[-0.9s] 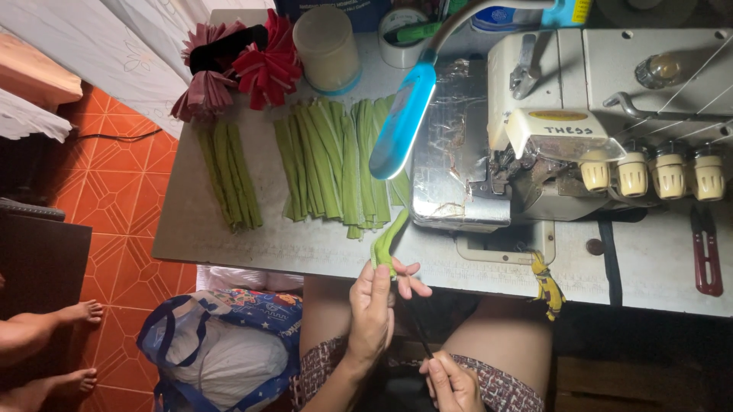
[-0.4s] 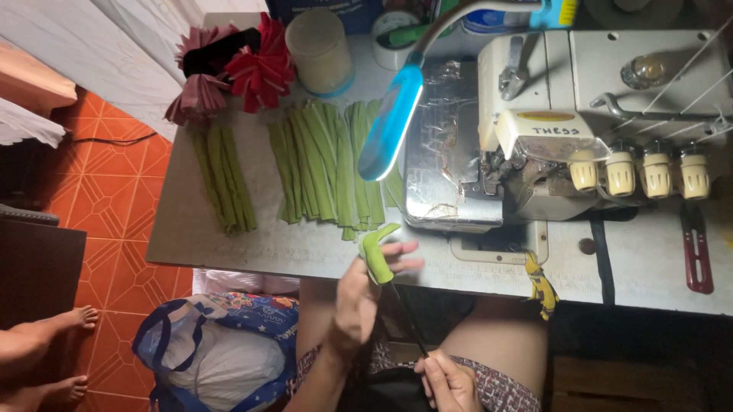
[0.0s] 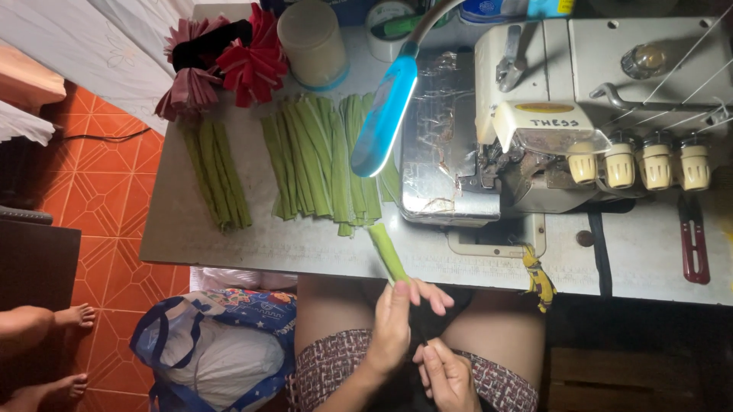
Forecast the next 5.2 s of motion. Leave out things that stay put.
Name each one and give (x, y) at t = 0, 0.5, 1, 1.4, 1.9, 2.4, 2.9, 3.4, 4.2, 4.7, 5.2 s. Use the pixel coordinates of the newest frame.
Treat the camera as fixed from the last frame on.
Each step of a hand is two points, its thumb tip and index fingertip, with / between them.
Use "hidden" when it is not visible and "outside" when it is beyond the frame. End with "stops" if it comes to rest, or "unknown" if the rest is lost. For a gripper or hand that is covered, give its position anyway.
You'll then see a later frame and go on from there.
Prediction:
green fabric tube: (389, 256) (409, 260) (393, 282) (367, 291) (357, 304) (401, 321) (215, 233) (216, 152) stops
green fabric tube: (276, 167) (276, 167) (276, 167) (276, 167) (276, 167) (276, 167) (276, 167) (276, 167) (275, 174) (331, 208) (332, 208)
long black screwdriver: (419, 328) (434, 323) (416, 321) (406, 322) (418, 328) (430, 311) (392, 340) (409, 321) (406, 310) (402, 298) (403, 298)
left hand: (395, 282)/(415, 302) (417, 292)/(433, 312) (366, 235)/(390, 231) (365, 251)/(384, 245) (341, 243)/(359, 233) (406, 310)/(422, 305) (232, 185)/(225, 187) (214, 113)/(190, 91) (269, 161)/(275, 157) (351, 228)/(332, 184) (361, 229)/(357, 223)
right hand: (429, 351)/(416, 365) (433, 342)/(418, 340) (429, 343)/(418, 357) (421, 345)/(411, 358) (439, 351)/(436, 357) (403, 332)/(402, 337) (397, 358)/(404, 371) (409, 341)/(412, 352) (406, 338)/(407, 336) (423, 330)/(409, 334) (426, 334)/(413, 337)

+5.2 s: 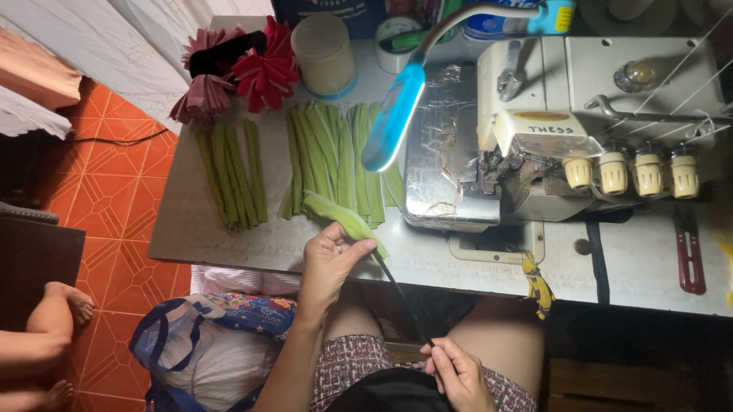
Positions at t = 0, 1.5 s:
green fabric tube: (346, 221) (377, 250)
left hand: (374, 242)/(369, 236) (387, 262)/(396, 269)

